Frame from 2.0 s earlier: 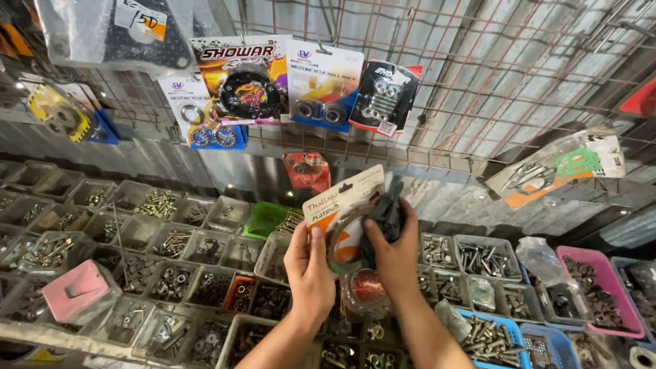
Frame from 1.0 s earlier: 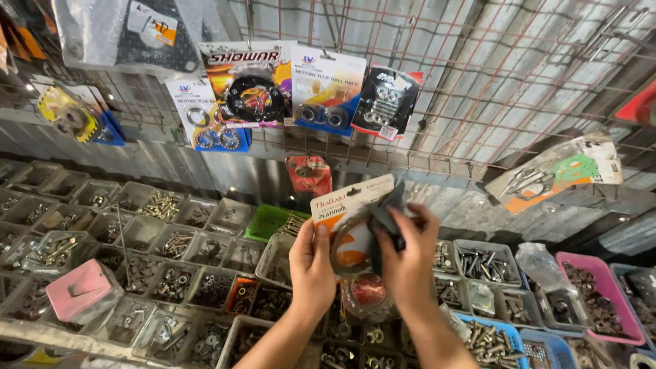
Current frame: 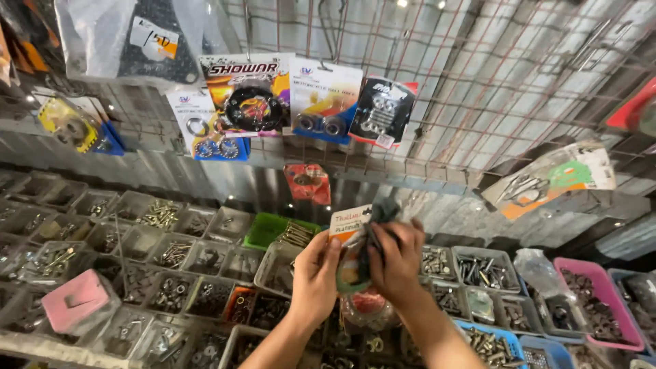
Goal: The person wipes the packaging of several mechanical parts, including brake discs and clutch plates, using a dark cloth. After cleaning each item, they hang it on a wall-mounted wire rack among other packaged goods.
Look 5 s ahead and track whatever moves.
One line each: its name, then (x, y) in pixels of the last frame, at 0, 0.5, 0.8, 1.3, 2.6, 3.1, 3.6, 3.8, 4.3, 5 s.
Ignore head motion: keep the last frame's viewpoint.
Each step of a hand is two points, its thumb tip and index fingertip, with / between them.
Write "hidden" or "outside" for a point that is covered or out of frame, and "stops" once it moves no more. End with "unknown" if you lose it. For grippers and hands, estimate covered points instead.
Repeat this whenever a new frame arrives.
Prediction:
orange and white clutch plate pack: (356, 249) (360, 251) (360, 231) (367, 235) (368, 228) (359, 221) (355, 229) (350, 216) (335, 209) (325, 143)
dark blue-grey cloth: (379, 223) (377, 236) (381, 250) (379, 260) (374, 208) (364, 205) (371, 222) (396, 195) (370, 274) hidden
left hand: (337, 246)/(344, 235) (337, 240)/(347, 234) (329, 242)/(338, 230) (340, 259)/(346, 243) (339, 230)/(348, 221) (324, 219)/(337, 213) (333, 232)/(345, 223) (317, 231)/(328, 220) (291, 219)/(299, 207) (275, 123)/(286, 116)
right hand: (370, 244)/(372, 225) (368, 251)/(371, 232) (376, 246)/(386, 233) (386, 252)/(394, 239) (355, 243)/(360, 218) (350, 243)/(347, 218) (365, 217)/(370, 186) (394, 209)/(400, 184) (373, 278)/(373, 259) (364, 158)/(376, 129)

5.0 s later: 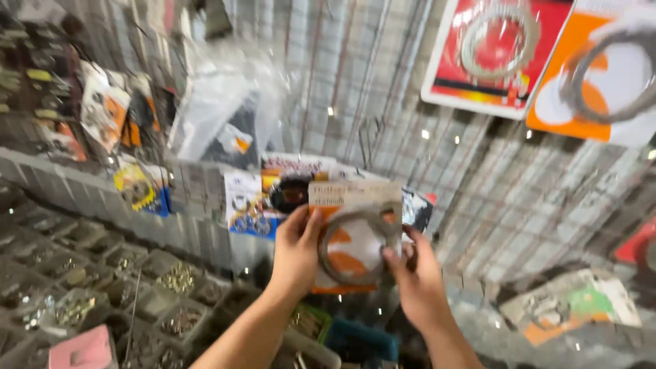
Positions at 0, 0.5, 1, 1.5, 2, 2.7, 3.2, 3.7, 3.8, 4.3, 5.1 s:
orange and white clutch plate pack: (356, 237) (374, 43) (380, 8) (378, 8) (362, 30) (355, 37) (354, 35) hidden hidden hidden hidden
dark blue-grey cloth: hidden hidden hidden hidden hidden hidden hidden (356, 347) (356, 347) outside (367, 367)
left hand: (319, 216)/(327, 210) (347, 62)/(325, 16) (354, 18)/outside (353, 13)/outside (339, 33)/outside (331, 52)/(314, 23) (327, 65)/(311, 42) (356, 236)/(351, 231) (356, 299)/(355, 293) outside outside
right hand: (389, 255)/(401, 230) (399, 60)/(429, 41) (405, 27)/(431, 11) (404, 27)/(425, 20) (393, 40)/(413, 30) (372, 61)/(399, 38) (370, 72)/(391, 46) (362, 233)/(363, 226) (364, 291)/(360, 284) outside outside

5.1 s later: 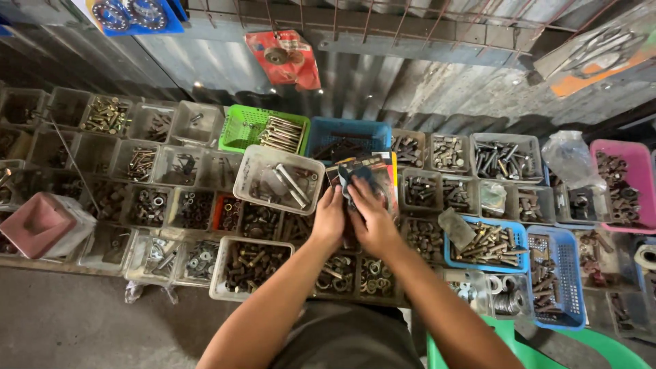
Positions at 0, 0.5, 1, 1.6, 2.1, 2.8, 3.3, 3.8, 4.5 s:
dark blue-grey cloth: (358, 186) (354, 181) (351, 173) (347, 186) (347, 195) (358, 185) (386, 191) (384, 190) (398, 179)
left hand: (340, 188)/(346, 182) (344, 180)/(348, 176) (336, 181)/(347, 177) (333, 182)/(346, 183) (329, 178)/(343, 185) (348, 167)/(346, 171) (360, 233)/(362, 207) (361, 232)/(360, 203) (366, 206)/(351, 181)
right hand: (349, 211)/(346, 187) (359, 186)/(355, 162) (359, 197)/(352, 174) (353, 215)/(352, 188) (350, 218)/(349, 195) (370, 205)/(365, 182) (388, 208)/(386, 194) (388, 207)/(386, 194) (396, 178)/(404, 166)

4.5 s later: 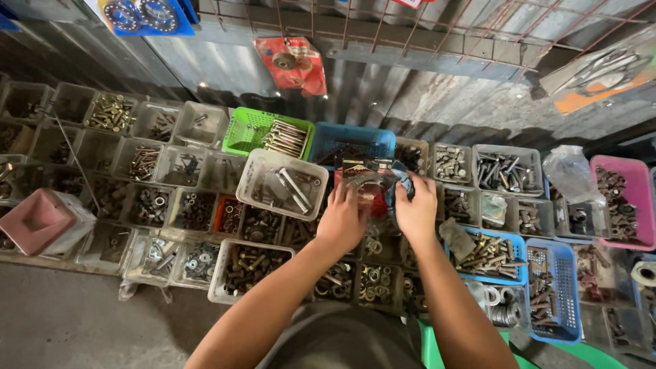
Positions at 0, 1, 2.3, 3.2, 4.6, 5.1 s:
dark blue-grey cloth: (401, 188) (399, 201) (395, 245) (411, 212) (378, 204) (374, 204)
red and black clutch plate pack: (367, 191) (364, 204) (389, 208) (357, 275) stops
left hand: (368, 212)/(353, 187) (363, 203)/(345, 198) (397, 229)/(364, 195) (370, 224)/(338, 193) (355, 230)/(333, 201) (353, 231)/(348, 204)
right hand: (398, 185)/(406, 174) (380, 201)/(390, 194) (386, 205)/(370, 218) (398, 211)/(407, 223) (373, 211)/(396, 187) (371, 211)/(372, 187)

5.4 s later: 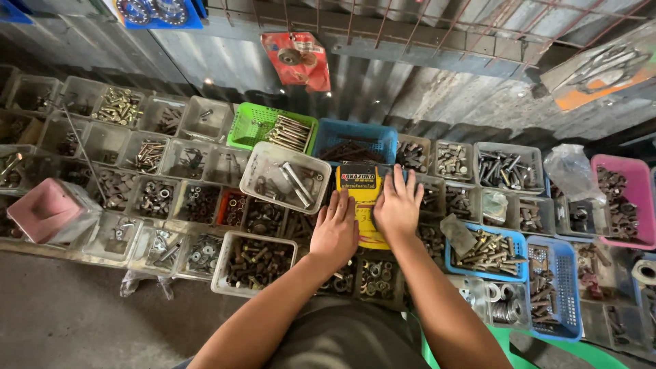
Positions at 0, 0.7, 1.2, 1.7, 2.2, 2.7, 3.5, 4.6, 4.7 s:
dark blue-grey cloth: (394, 184) (364, 179) (377, 178) (360, 178) (371, 184) (356, 172) (420, 166) (325, 180) (334, 170)
yellow and black Kawazono clutch plate pack: (366, 205) (367, 202) (366, 204) (377, 208) (364, 201) (383, 172) (352, 171) (351, 170) (341, 164)
left hand: (355, 224)/(350, 198) (355, 227)/(349, 198) (356, 223)/(335, 193) (347, 189)/(353, 189) (344, 171)/(369, 176) (330, 140)/(355, 146) (279, 139)/(319, 148) (305, 162)/(347, 146) (287, 154)/(337, 140)
right hand: (384, 191)/(386, 175) (354, 198)/(356, 180) (363, 196)/(364, 181) (345, 217)/(345, 191) (372, 169)/(379, 142) (355, 161)/(366, 124) (407, 159)/(440, 121) (320, 200)/(322, 150) (325, 197)/(335, 151)

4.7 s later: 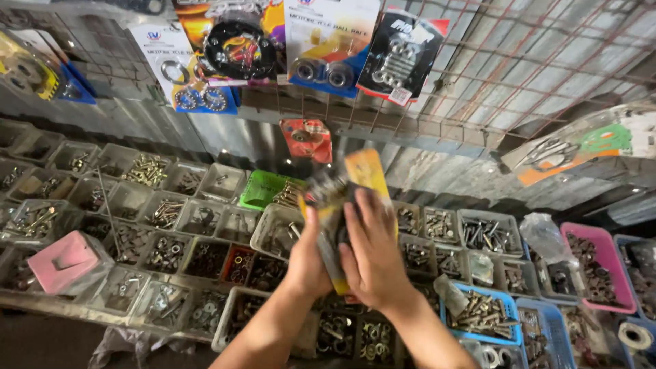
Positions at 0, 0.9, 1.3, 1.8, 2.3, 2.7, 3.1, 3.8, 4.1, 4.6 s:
dark blue-grey cloth: (348, 220) (372, 228) (387, 232) (369, 247) (365, 238) (374, 238) (398, 228) (414, 219) (368, 232) (356, 241)
yellow and black Kawazono clutch plate pack: (352, 217) (366, 216) (376, 222) (370, 222) (374, 224) (371, 225) (374, 220) (368, 221) (378, 230) (369, 236)
left hand: (308, 208)/(348, 199) (341, 211)/(363, 217) (349, 216)/(370, 226) (349, 218)/(358, 222) (356, 221)/(367, 241) (363, 232)/(378, 220) (339, 222)/(349, 243) (334, 219)/(355, 214) (346, 224)/(364, 226) (330, 223)/(344, 242)
right hand: (341, 243)/(350, 205) (369, 231)/(382, 215) (386, 236)/(404, 207) (370, 265)/(365, 239) (370, 242)/(366, 221) (373, 240)/(371, 238) (413, 224)/(407, 215) (415, 222)/(418, 208) (365, 246)/(370, 226) (371, 240)/(369, 210)

